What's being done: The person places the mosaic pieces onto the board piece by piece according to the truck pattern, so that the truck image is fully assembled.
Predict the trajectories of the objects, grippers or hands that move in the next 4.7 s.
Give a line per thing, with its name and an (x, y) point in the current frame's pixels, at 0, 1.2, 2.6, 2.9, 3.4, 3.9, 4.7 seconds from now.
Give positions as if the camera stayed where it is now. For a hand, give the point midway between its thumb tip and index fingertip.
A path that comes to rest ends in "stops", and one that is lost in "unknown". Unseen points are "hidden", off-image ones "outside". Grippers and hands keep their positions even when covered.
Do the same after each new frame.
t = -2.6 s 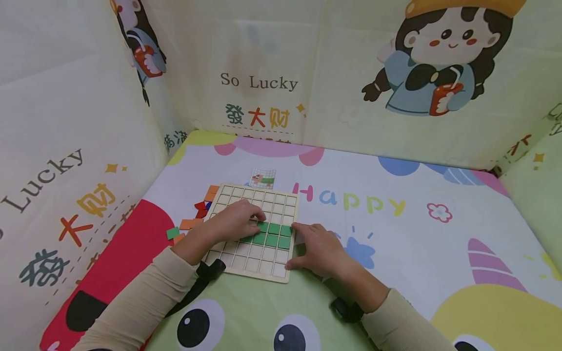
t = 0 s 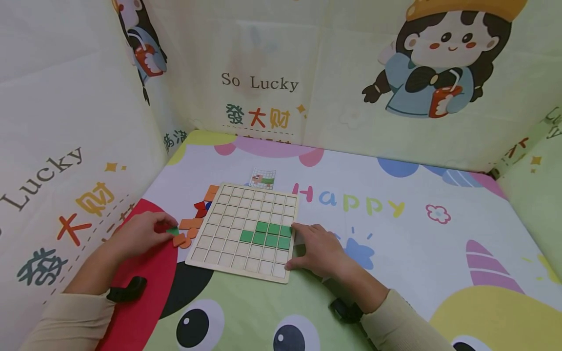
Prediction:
green square tile: (174, 232) (170, 228) (227, 218) (236, 220) (246, 223) stops
left hand: (171, 236) (165, 233) (224, 221) (232, 221) (244, 224) (248, 225) (249, 227)

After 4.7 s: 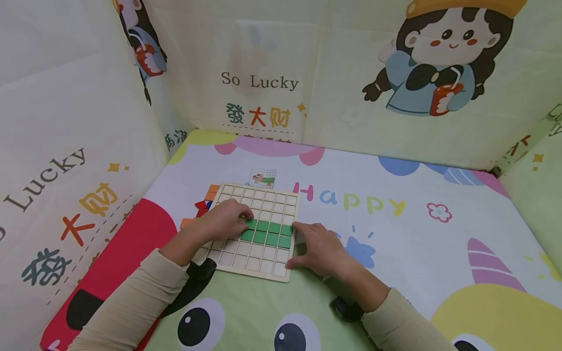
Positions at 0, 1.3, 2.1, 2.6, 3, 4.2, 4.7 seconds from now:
left hand: (250, 226) (214, 212) (211, 192) (211, 195) (209, 197) (200, 188) (200, 188)

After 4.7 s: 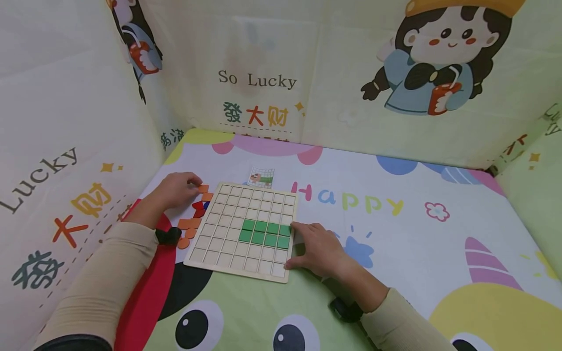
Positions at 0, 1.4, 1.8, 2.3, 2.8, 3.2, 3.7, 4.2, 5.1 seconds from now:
orange square tile: (203, 188) (216, 198) (225, 209) (232, 220) (236, 222) stops
left hand: (196, 188) (211, 199) (220, 213) (229, 222) (231, 221) (232, 224) (223, 211) (205, 199) (204, 195)

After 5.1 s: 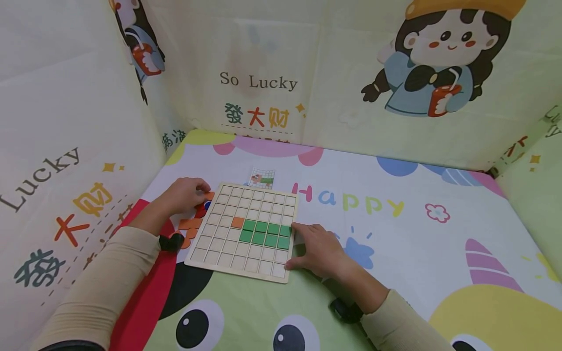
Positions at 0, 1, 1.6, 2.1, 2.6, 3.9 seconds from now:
orange square tile: (209, 196) (217, 200) (227, 222) (230, 231) stops
left hand: (205, 195) (214, 202) (226, 225) (229, 234) stops

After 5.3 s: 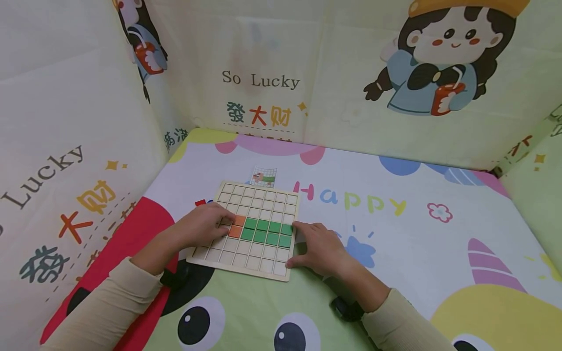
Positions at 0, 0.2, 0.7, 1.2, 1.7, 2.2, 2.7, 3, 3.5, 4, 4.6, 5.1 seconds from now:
orange square tile: hidden hidden hidden hidden (187, 222) (187, 222) (186, 218) (186, 216) (198, 209) (226, 210) (240, 210) (242, 210)
left hand: (230, 227) (227, 225) (211, 215) (199, 212) (190, 217) (184, 222) (181, 221) (181, 219) (194, 211) (223, 213) (238, 210) (241, 211)

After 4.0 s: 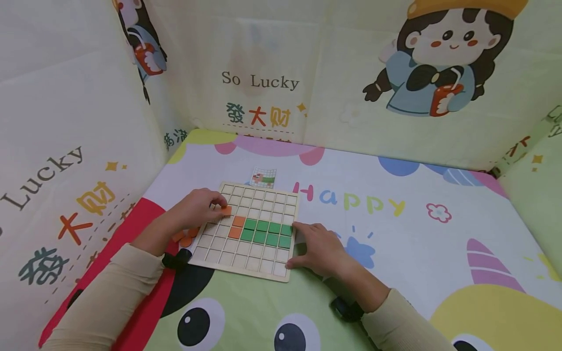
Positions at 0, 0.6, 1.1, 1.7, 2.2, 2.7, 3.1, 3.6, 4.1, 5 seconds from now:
orange square tile: (226, 211) (240, 211) stops
left hand: (223, 214) (238, 211) (241, 212) (240, 211) (240, 209) (236, 206) (213, 206) (182, 218) (174, 235) (174, 236)

